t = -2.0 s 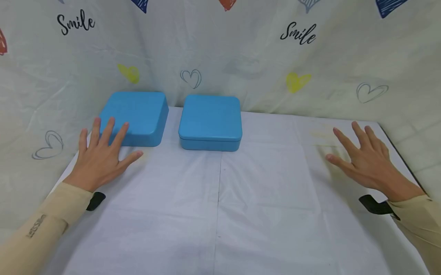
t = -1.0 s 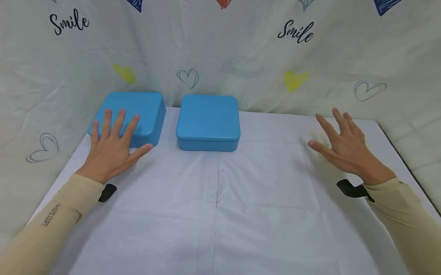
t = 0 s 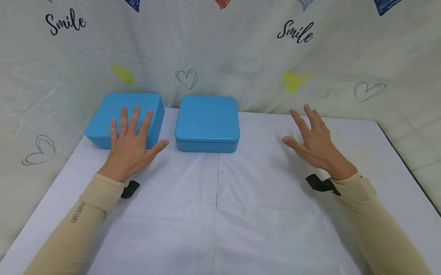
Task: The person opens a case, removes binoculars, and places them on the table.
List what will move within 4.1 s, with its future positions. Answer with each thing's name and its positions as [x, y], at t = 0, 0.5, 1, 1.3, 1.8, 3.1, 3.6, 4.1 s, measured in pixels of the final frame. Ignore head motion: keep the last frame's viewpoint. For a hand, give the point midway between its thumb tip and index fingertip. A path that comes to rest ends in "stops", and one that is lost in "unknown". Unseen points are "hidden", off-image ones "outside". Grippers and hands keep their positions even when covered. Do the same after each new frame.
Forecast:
right hand: [294, 124] [276, 123] [264, 120] [257, 119] [248, 119] [235, 125] stops

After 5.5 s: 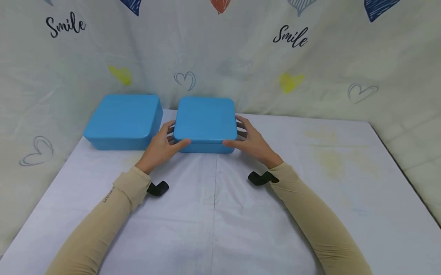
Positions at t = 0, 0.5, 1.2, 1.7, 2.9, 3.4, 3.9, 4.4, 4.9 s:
blue tin case base: [205, 147] [205, 149] [207, 154] [209, 158] [223, 169] [233, 173] [242, 178] [251, 184] [260, 190]
blue tin case lid: [205, 120] [205, 121] [207, 125] [210, 128] [224, 137] [235, 141] [244, 146] [253, 151] [262, 156]
left hand: [187, 130] [187, 132] [189, 136] [191, 140] [204, 150] [212, 155] [221, 159] [230, 166] [238, 172]
right hand: [235, 127] [235, 130] [238, 133] [241, 136] unknown

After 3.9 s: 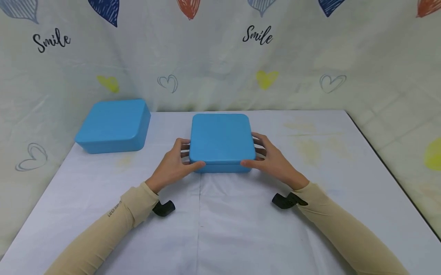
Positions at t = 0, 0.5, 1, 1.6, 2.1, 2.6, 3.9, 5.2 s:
blue tin case base: [223, 168] [230, 173] [238, 177] [246, 183] [254, 186] [259, 189] [278, 192] [286, 199]
blue tin case lid: [222, 138] [230, 142] [237, 146] [245, 150] [252, 153] [258, 155] [275, 159] [283, 165]
left hand: [202, 152] [210, 157] [217, 163] [225, 169] [231, 172] [235, 175] [252, 179] [258, 187]

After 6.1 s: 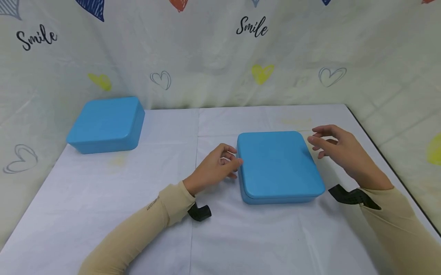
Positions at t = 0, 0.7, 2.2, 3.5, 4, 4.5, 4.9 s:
right hand: [319, 133] [318, 138] [313, 148] [313, 150] [313, 151] [315, 152] [316, 153]

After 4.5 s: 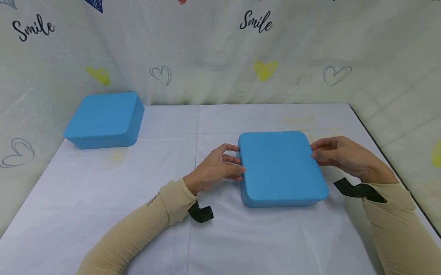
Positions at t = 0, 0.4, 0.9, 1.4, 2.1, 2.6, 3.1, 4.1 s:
right hand: [318, 152] [319, 153] [319, 154] [319, 155] [319, 158] [320, 160] stops

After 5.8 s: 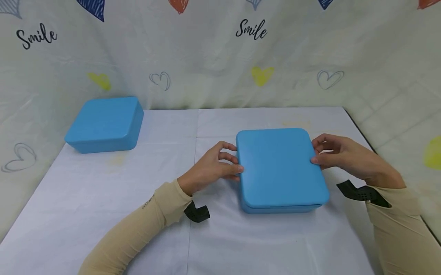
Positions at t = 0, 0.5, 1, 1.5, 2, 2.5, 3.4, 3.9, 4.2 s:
blue tin case lid: [281, 167] [277, 158] [272, 147] [271, 141] [268, 135] [268, 129] [266, 120] [263, 116] [263, 114]
left hand: [246, 160] [242, 152] [238, 142] [238, 135] [236, 129] [237, 125] [235, 116] [234, 112] [235, 110]
right hand: [319, 155] [315, 145] [311, 135] [307, 128] [305, 121] [304, 115] [301, 106] [297, 103] [295, 102]

